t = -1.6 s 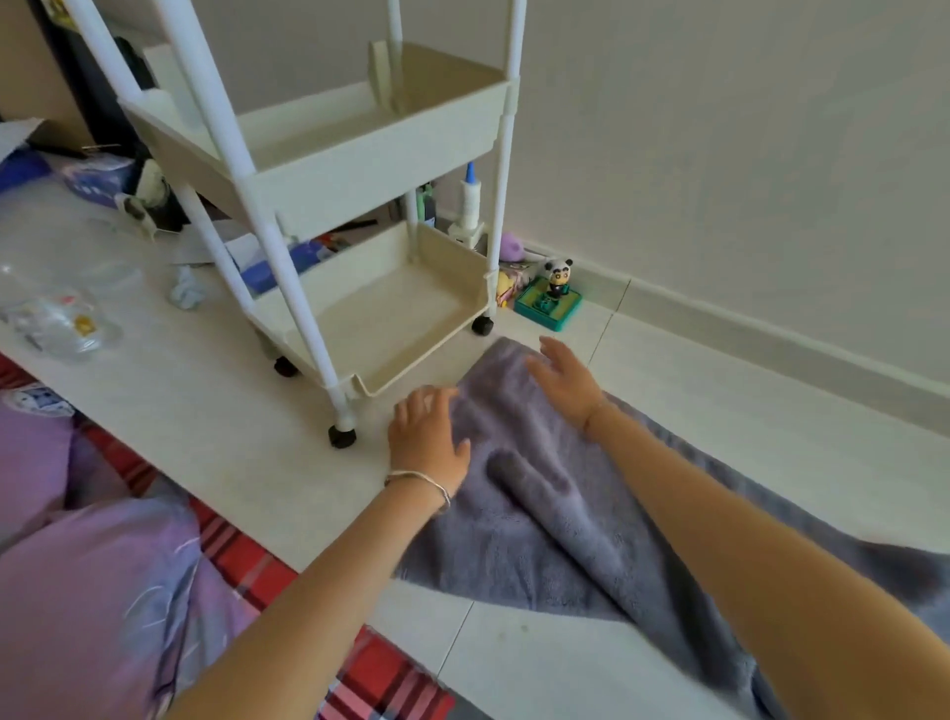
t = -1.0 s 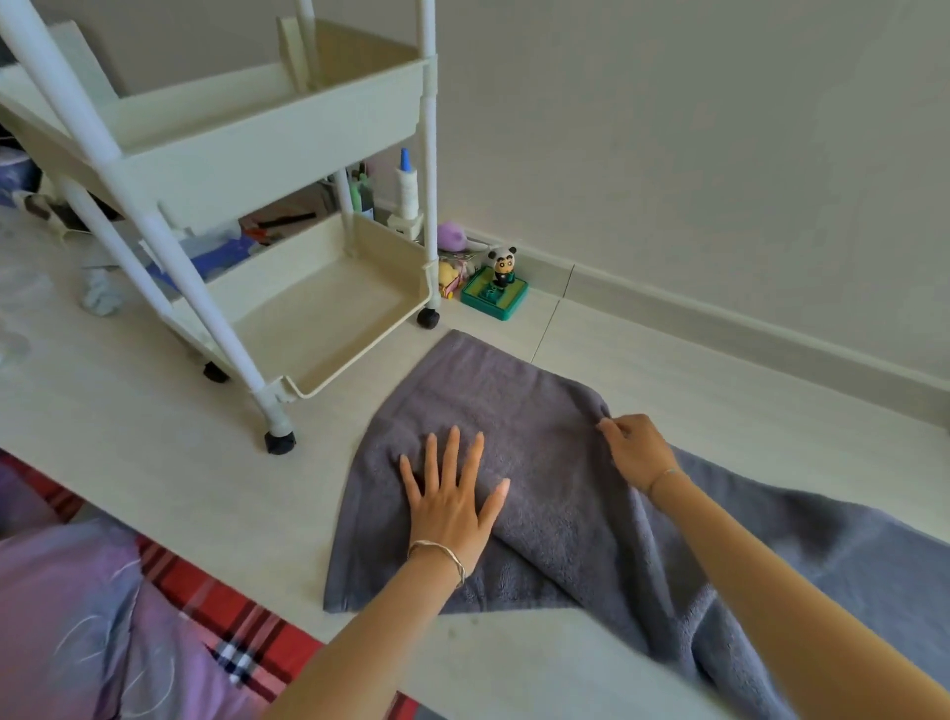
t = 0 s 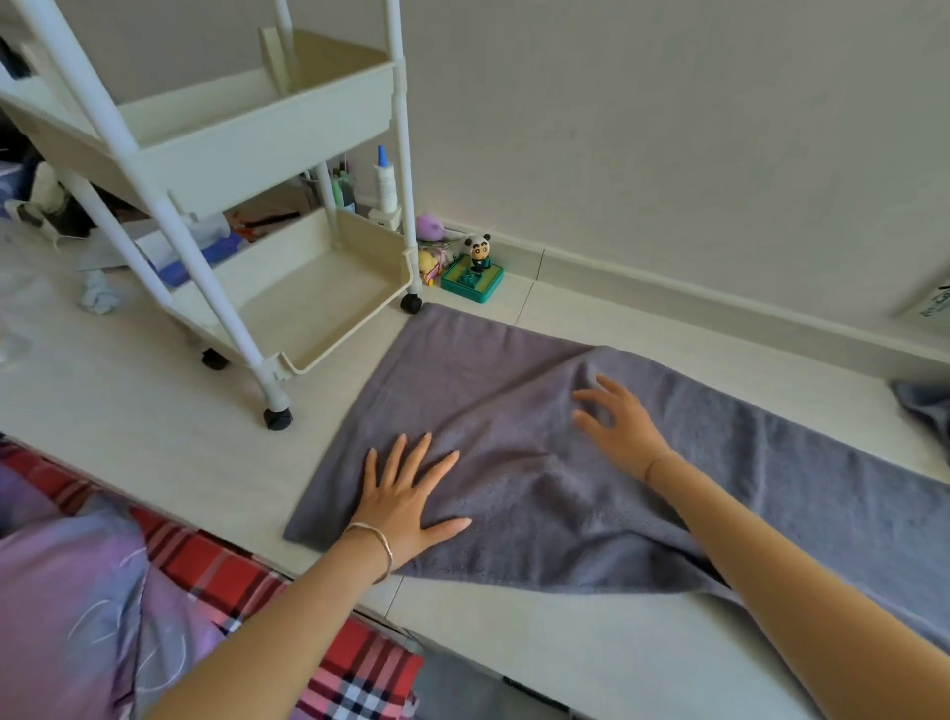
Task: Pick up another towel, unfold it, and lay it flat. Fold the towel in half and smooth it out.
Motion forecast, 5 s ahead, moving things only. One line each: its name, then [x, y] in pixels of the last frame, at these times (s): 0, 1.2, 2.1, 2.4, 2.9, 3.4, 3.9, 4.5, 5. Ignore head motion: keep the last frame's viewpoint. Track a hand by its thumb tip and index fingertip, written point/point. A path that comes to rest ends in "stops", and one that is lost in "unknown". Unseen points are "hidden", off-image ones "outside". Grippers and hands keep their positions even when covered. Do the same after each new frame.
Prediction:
gray-purple towel: [683, 497] [694, 551] [725, 566] [770, 578] [812, 585] [925, 633] outside outside outside
left hand: [471, 522]/[456, 442] [482, 390]/[474, 357] [705, 513]/[693, 465] [783, 536]/[733, 473] outside outside outside outside outside
right hand: [574, 411]/[572, 392] [588, 432]/[602, 399] [830, 570]/[826, 522] outside outside outside outside outside outside

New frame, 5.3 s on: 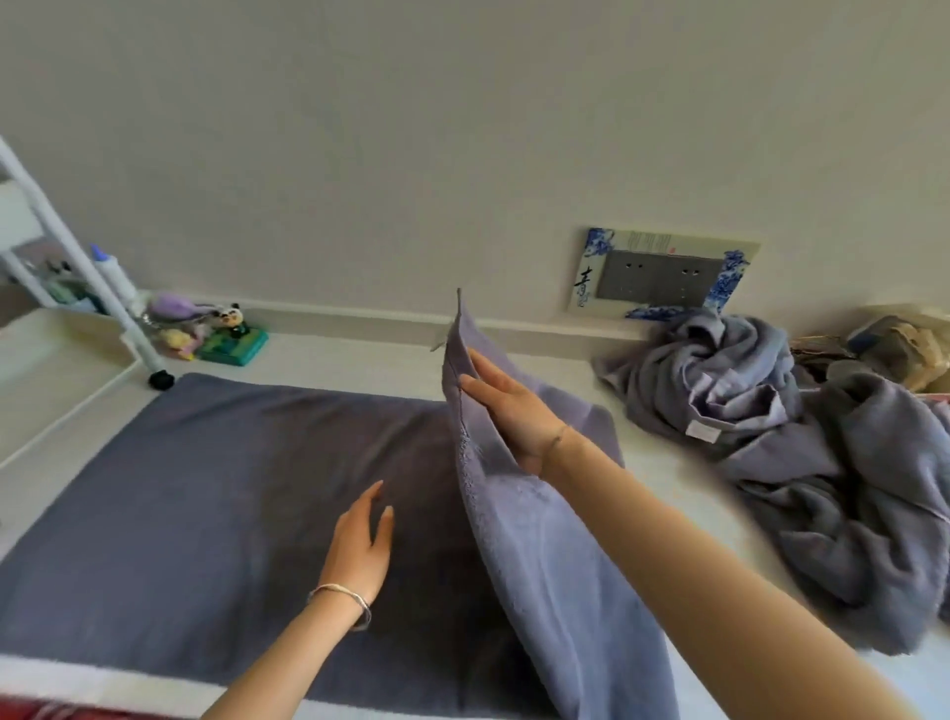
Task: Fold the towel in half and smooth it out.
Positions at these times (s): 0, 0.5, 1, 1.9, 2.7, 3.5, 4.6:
gray-purple towel: [408, 534] [349, 541] [415, 560] [371, 572] [407, 571] [277, 525] [264, 525]
left hand: [387, 509]/[381, 482] [307, 545]/[293, 504] [391, 552]/[379, 525] [315, 568]/[295, 598] [374, 572]/[369, 572] [124, 553]/[139, 543] [70, 584]/[65, 573]
right hand: [459, 385]/[445, 350] [494, 499]/[505, 468] [565, 518]/[574, 493] [402, 472]/[407, 466] [463, 423]/[468, 419] [273, 359]/[273, 353] [246, 401]/[255, 398]

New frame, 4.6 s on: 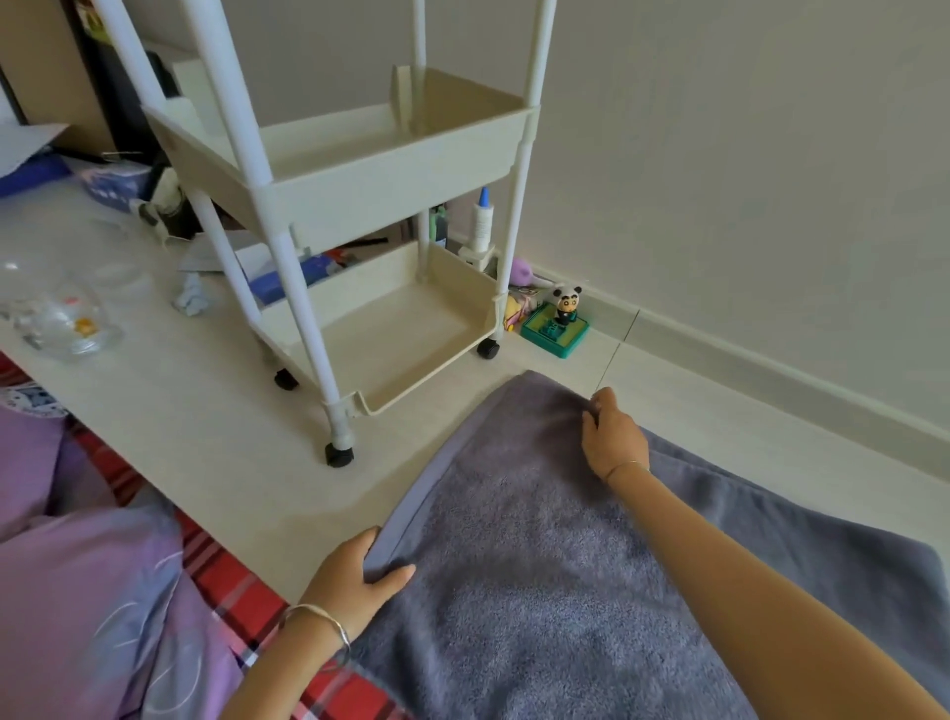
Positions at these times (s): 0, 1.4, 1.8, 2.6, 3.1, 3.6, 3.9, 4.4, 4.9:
gray-purple towel: [609, 586] [640, 626] [666, 640] [688, 602] [667, 591] [659, 603] [644, 601] stops
left hand: [417, 561]/[403, 537] [531, 554]/[512, 511] [624, 526]/[585, 464] [599, 390]/[596, 388] [572, 389]/[570, 374] [565, 417]/[554, 386] [582, 488]/[573, 443] stops
right hand: [587, 411]/[592, 409] [747, 602]/[752, 549] [770, 572]/[785, 530] [771, 493]/[784, 498] [769, 486]/[761, 467] [718, 528]/[707, 485] [693, 535]/[702, 526] [744, 525]/[751, 533] [740, 475]/[746, 472]

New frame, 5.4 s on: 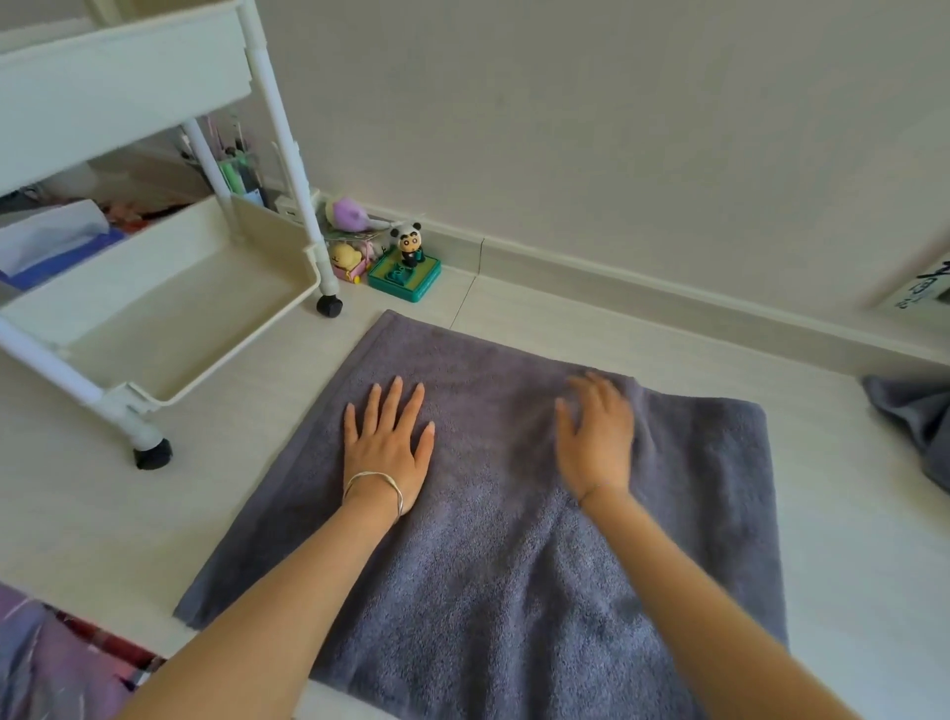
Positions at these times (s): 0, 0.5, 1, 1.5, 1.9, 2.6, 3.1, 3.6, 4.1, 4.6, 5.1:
gray-purple towel: [505, 520] [514, 531] [498, 525] [508, 521] [502, 519] [506, 516] [549, 502] [550, 502] [546, 499] [544, 524] [544, 540]
left hand: [430, 418]/[416, 378] [428, 419]/[419, 379] [592, 485]/[591, 437] [597, 479]/[586, 439] [587, 471]/[576, 452] [638, 417]/[621, 395] [655, 414]/[635, 374] [659, 392]/[637, 383] [669, 397]/[668, 379] [736, 511]/[711, 452] [725, 686]/[697, 628]
right hand: [562, 400]/[572, 385] [653, 537]/[666, 485] [721, 527]/[757, 491] [744, 494]/[803, 487] [672, 465]/[660, 457] [671, 407]/[695, 410] [746, 386]/[805, 421] [743, 416]/[756, 424] [764, 419]/[760, 407] [807, 569]/[825, 526] outside/[809, 714]

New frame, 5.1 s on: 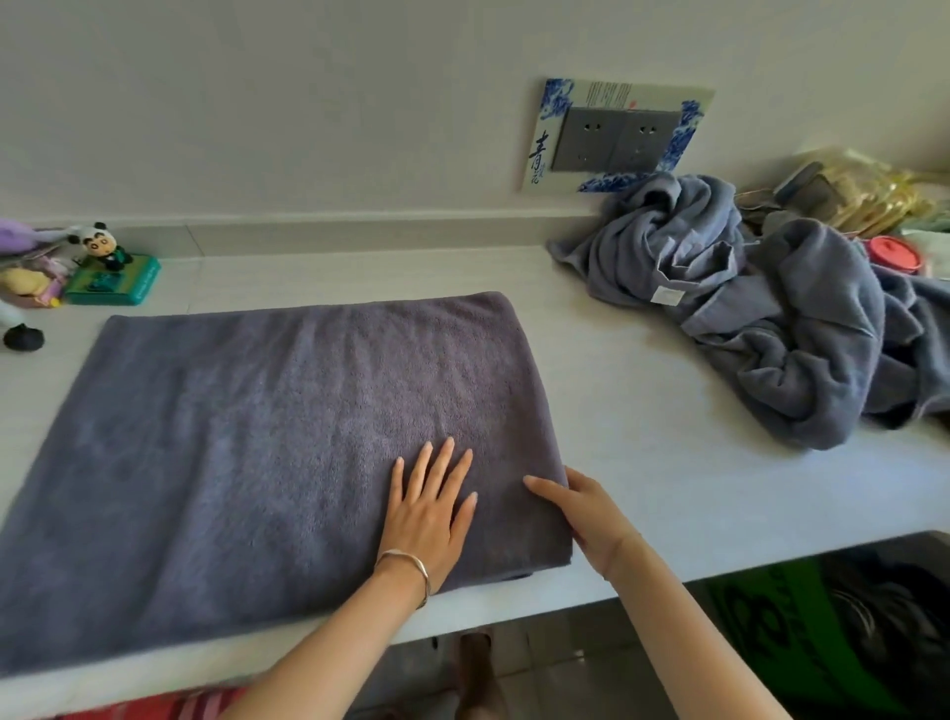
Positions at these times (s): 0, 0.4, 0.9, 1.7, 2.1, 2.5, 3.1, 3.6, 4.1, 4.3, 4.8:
gray-purple towel: [304, 453] [301, 459] [298, 461] [404, 444] [397, 451] [304, 467] [282, 474] [373, 509] [398, 496] [381, 487] [395, 492]
left hand: [467, 487]/[458, 463] [468, 483]/[459, 468] [417, 476]/[406, 432] [461, 446]/[463, 417] [409, 460]/[407, 412] [222, 470]/[227, 442] [207, 500]/[160, 467] [336, 417]/[322, 370] [287, 428]/[285, 407] [279, 408]/[287, 389] [255, 426]/[231, 437]
right hand: [524, 475]/[523, 476] [563, 498]/[589, 489] [500, 485]/[511, 437] [626, 416]/[638, 426] [587, 384]/[573, 386] [383, 340]/[360, 340] [309, 424]/[310, 407] [404, 452]/[437, 465] [438, 377]/[441, 363] [461, 356]/[466, 350] [500, 366]/[499, 365]

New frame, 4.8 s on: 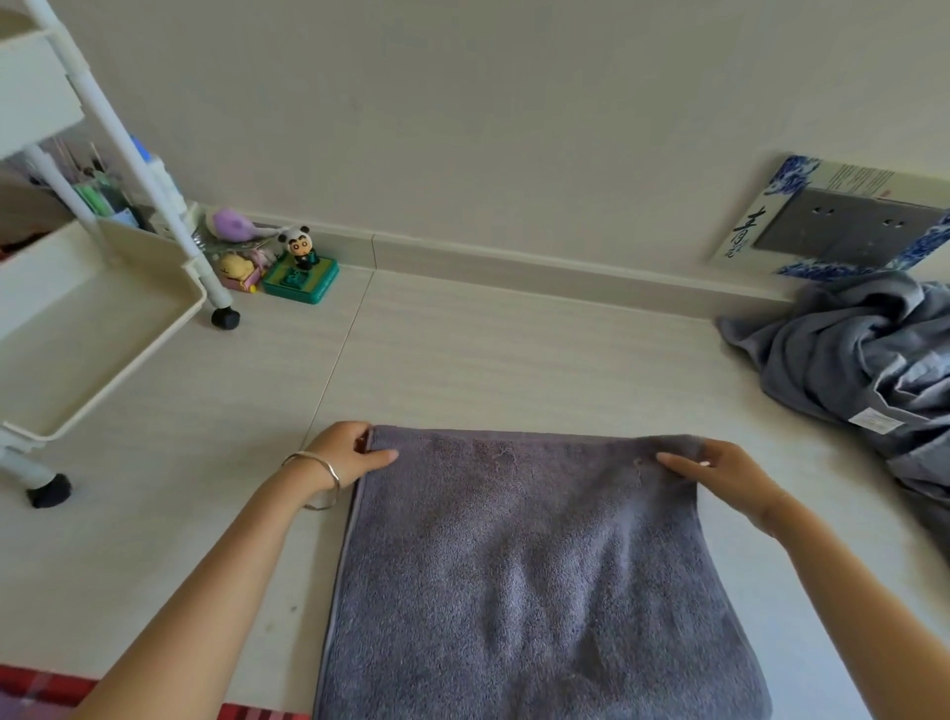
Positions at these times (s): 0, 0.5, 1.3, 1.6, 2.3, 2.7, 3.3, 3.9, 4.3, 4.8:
gray-purple towel: [527, 572] [529, 567] [533, 540] [531, 538] [531, 538] [531, 538] [523, 533] [530, 551] [450, 546] [432, 505]
left hand: [398, 453]/[374, 458] [402, 444]/[385, 435] [400, 406]/[386, 396] [444, 427]/[406, 385] [511, 538]/[495, 500] [479, 607]/[459, 551] [462, 578]/[440, 551] [397, 515]/[375, 481] [329, 481]/[377, 488] [314, 468]/[355, 494]
right hand: [658, 457]/[655, 453] [651, 447]/[669, 459] [666, 478]/[686, 505] [664, 477]/[682, 455] [608, 577]/[649, 523] [577, 616]/[592, 562] [678, 583]/[717, 570] [677, 545]/[666, 512] [453, 494]/[450, 457] [317, 514]/[384, 465]

